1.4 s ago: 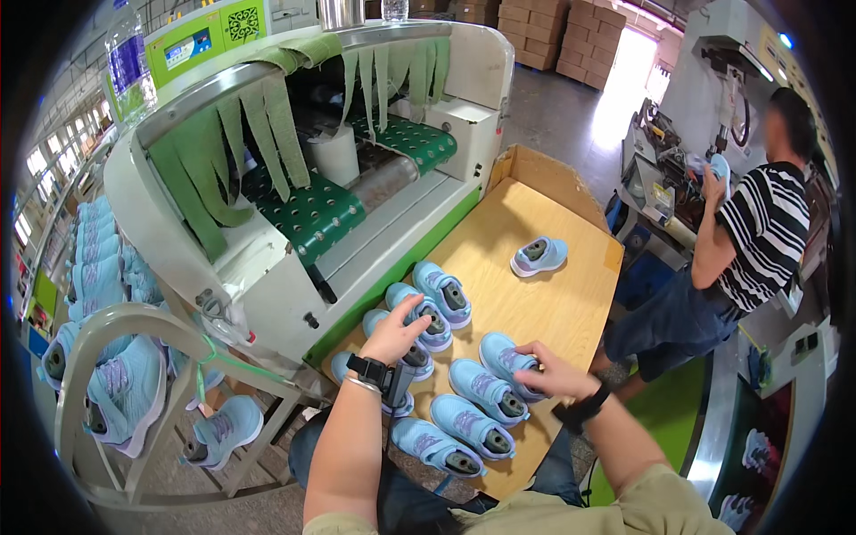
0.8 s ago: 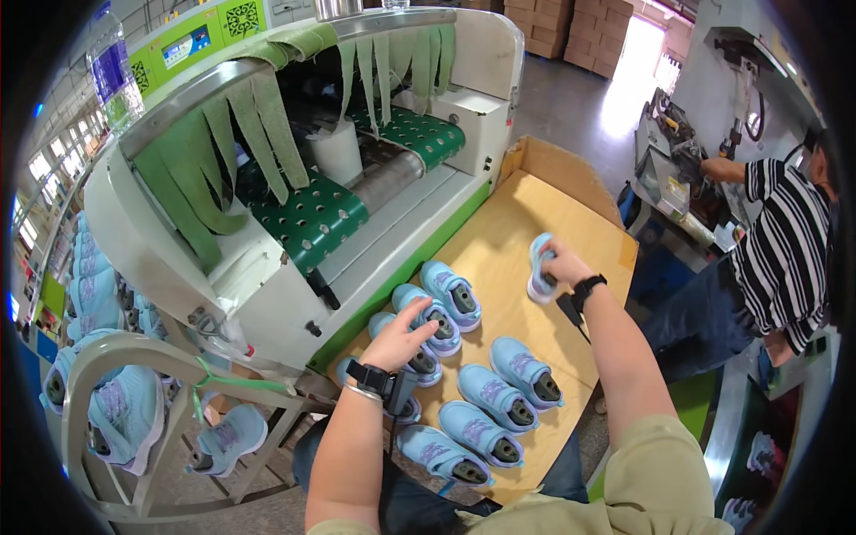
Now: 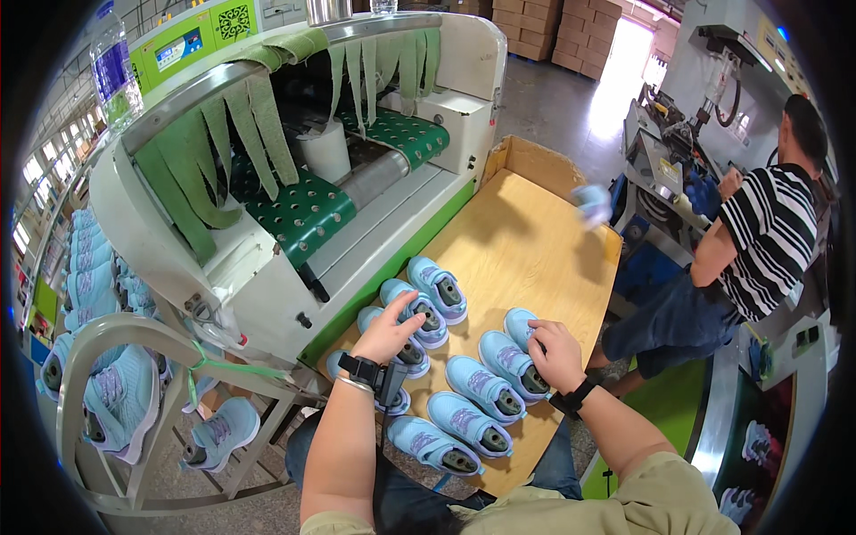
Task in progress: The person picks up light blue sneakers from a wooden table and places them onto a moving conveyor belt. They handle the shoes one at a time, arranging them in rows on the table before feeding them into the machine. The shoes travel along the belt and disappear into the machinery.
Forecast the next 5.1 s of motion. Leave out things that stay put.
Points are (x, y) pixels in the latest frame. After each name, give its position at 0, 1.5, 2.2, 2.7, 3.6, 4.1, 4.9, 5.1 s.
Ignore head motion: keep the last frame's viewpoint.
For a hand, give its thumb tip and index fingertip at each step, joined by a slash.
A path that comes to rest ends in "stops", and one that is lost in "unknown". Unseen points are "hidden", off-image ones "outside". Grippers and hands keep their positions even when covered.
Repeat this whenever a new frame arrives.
light blue sneaker: (590, 203) (590, 203) (590, 203) (563, 262) (553, 314) stops
right hand: (534, 342)/(535, 341) (533, 338)/(535, 336) (532, 291)/(537, 269) (557, 269)/(574, 244) (565, 337)/(568, 310) (564, 336)/(569, 309) (541, 253)/(545, 233) (527, 214)/(541, 193)

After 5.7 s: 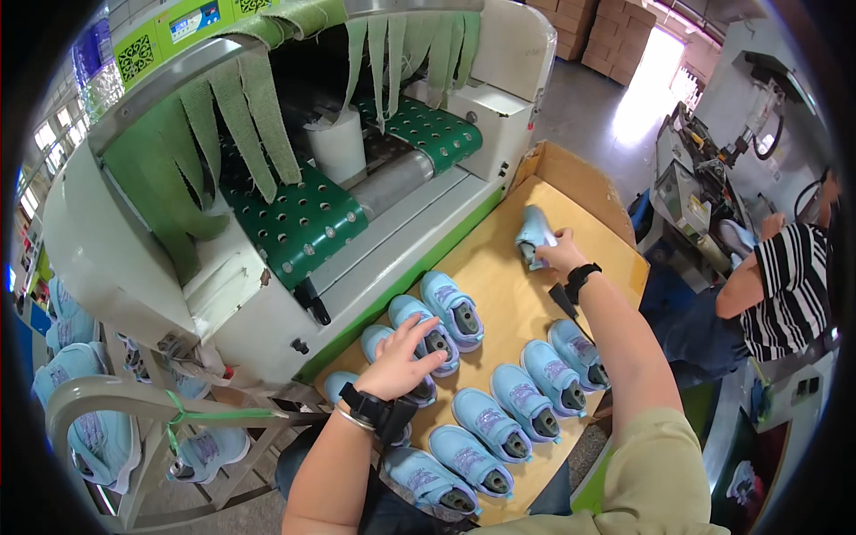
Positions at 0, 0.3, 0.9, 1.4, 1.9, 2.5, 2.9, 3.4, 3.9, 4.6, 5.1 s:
light blue sneaker: (578, 352) (578, 352) (578, 352) (578, 352) (575, 349) (392, 121) (364, 120) stops
light blue sneaker: (536, 237) (468, 355) (507, 454) (509, 384) (306, 217) (223, 184) stops
light blue sneaker: (736, 238) (736, 238) (736, 238) (736, 238) (736, 238) (736, 238) (515, 258) (530, 276) (536, 340) (577, 349) (577, 349)
light blue sneaker: hidden hidden hidden hidden hidden hidden hidden (529, 233) (529, 233) (529, 233) (498, 297)
left hand: (443, 357)/(433, 321) (452, 346)/(427, 313) (503, 395)/(500, 323) (498, 366)/(502, 338) (307, 255)/(332, 226) (357, 280)/(380, 264) (375, 295)/(396, 281) (442, 314)/(475, 326) (491, 346)/(482, 317) (439, 323)/(440, 310) (436, 321)/(443, 309)
right hand: (539, 254)/(556, 233) (542, 318)/(537, 292) (520, 376)/(507, 345) (529, 371)/(524, 333) (579, 376)/(600, 337) (429, 144)/(421, 99) (515, 262)/(531, 249) (541, 322)/(563, 264) (539, 369)/(556, 317) (539, 209)/(553, 199) (500, 288)/(512, 292)

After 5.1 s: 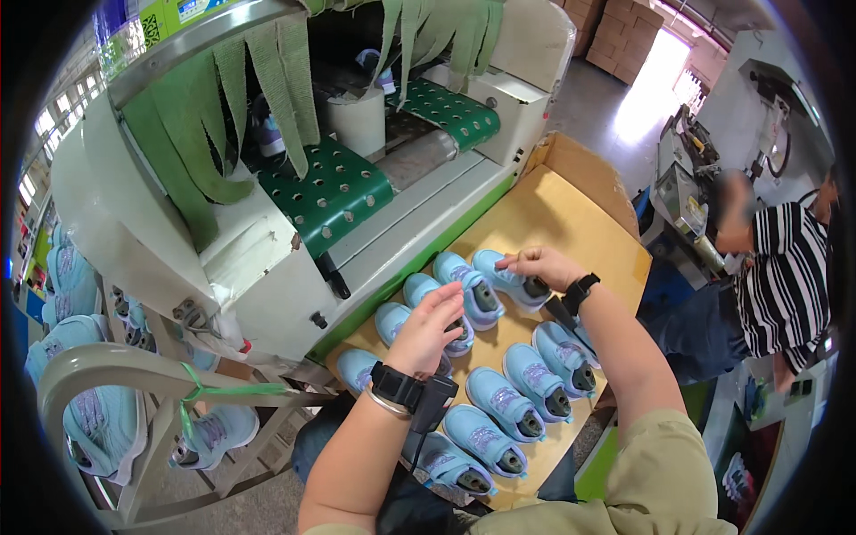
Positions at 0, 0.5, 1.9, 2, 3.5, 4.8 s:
light blue sneaker: (583, 334) (589, 335) (585, 346) (585, 346) (490, 73) (404, 76)
light blue sneaker: hidden hidden (556, 273) (556, 273) (331, 180) (284, 144)
left hand: (456, 297)/(460, 286) (468, 306)/(468, 298) (458, 307)/(462, 301) (459, 307)/(462, 301) (363, 246)/(385, 221) (444, 299)/(449, 292)
right hand: (512, 270)/(523, 275) (586, 333)/(595, 313) (562, 309)/(573, 279) (556, 305)/(564, 274) (511, 108)/(525, 65) (548, 257)/(563, 236)

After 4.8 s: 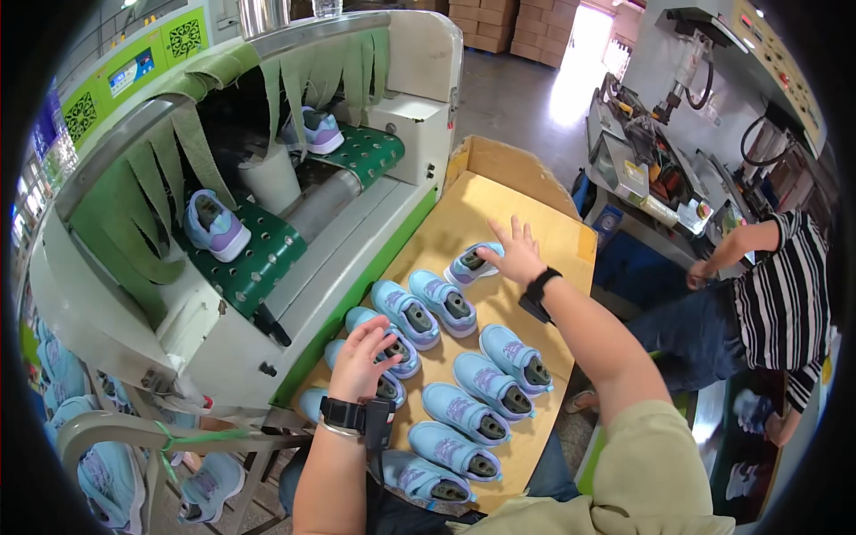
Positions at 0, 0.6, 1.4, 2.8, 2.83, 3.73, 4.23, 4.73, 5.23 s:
light blue sneaker: (443, 302) (443, 302) (404, 156) (302, 130) (302, 130) (302, 130) (302, 130) hidden hidden
light blue sneaker: (473, 263) (461, 235) (244, 260) (205, 222) (205, 222) (205, 222) (205, 222) hidden hidden
light blue sneaker: hidden (456, 240) (456, 240) (456, 240) (456, 240) (474, 288) (431, 297) stops
left hand: (379, 328)/(385, 320) (374, 305)/(387, 295) (247, 289)/(279, 259) (401, 332)/(412, 323) (402, 330)/(414, 321) (397, 336)/(381, 313) (412, 361)/(388, 319) (401, 368)/(382, 325) (406, 370)/(388, 324)
right hand: (481, 261)/(492, 237) (470, 249)/(468, 230) (423, 174)/(435, 132) (455, 291)/(463, 248) (447, 272)/(456, 224) (480, 299)/(492, 267) (492, 343)/(486, 316) (493, 387)/(501, 367) (500, 386)/(508, 370)

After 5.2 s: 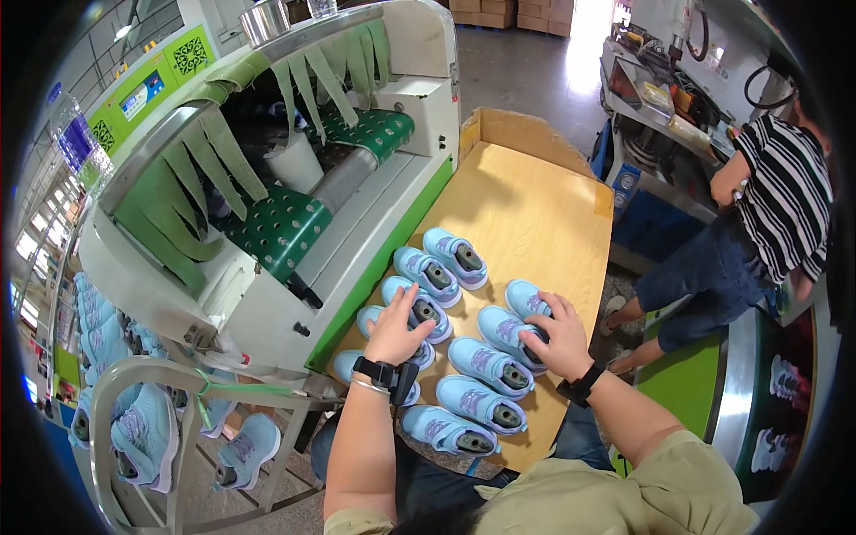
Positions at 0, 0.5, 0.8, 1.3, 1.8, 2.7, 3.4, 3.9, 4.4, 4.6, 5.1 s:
light blue sneaker: hidden (625, 198) (625, 198) (541, 202) (520, 248) (556, 283) stops
light blue sneaker: hidden hidden hidden hidden (693, 76) (693, 76) (693, 76) (693, 76) (492, 226) (474, 234) (295, 230)
left hand: (434, 327)/(414, 285) (412, 302)/(400, 279) (408, 297)/(402, 280) (406, 294)/(403, 278) (438, 322)/(427, 288) unknown
right hand: (524, 337)/(532, 322) (527, 333)/(531, 314) (521, 223)/(527, 191) (534, 203)/(555, 195) (554, 255)/(540, 231) (566, 299)/(574, 272) (564, 291)/(574, 274) (562, 270)/(570, 255) (510, 238)/(501, 209) (507, 246)/(474, 220) (569, 312)/(575, 272)

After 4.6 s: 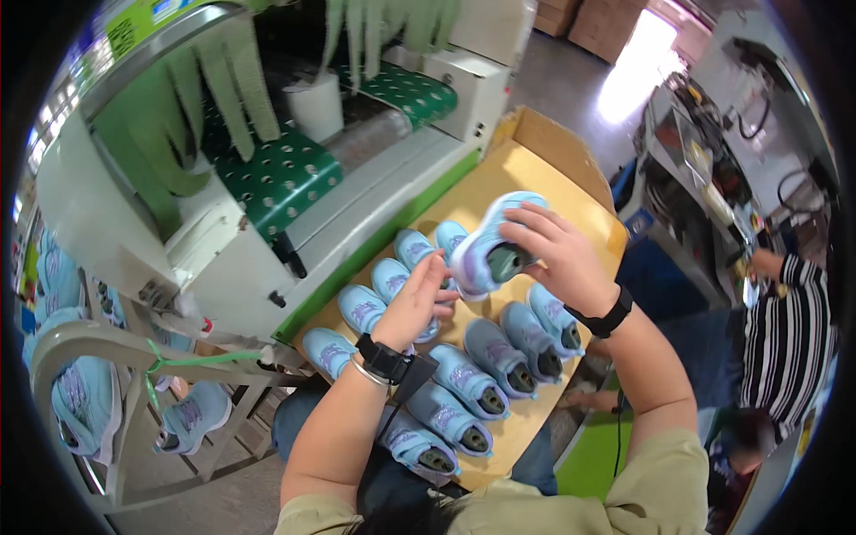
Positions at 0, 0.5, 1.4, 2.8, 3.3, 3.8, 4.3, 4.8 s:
light blue sneaker: (554, 318) (556, 314) (373, 61) stops
light blue sneaker: (496, 243) (301, 188) (220, 128) stops
light blue sneaker: hidden hidden hidden (559, 227) (495, 255) stops
left hand: (435, 258)/(453, 259) (273, 213)/(325, 182) (401, 259)/(418, 252) (418, 278)/(428, 274) (419, 277)/(429, 272) (428, 276)/(436, 270) stops
right hand: (527, 266)/(504, 230) (558, 343)/(576, 306) (473, 198)/(460, 157) (541, 215)/(560, 211) (490, 265)/(485, 239) (530, 337)/(535, 323) stops

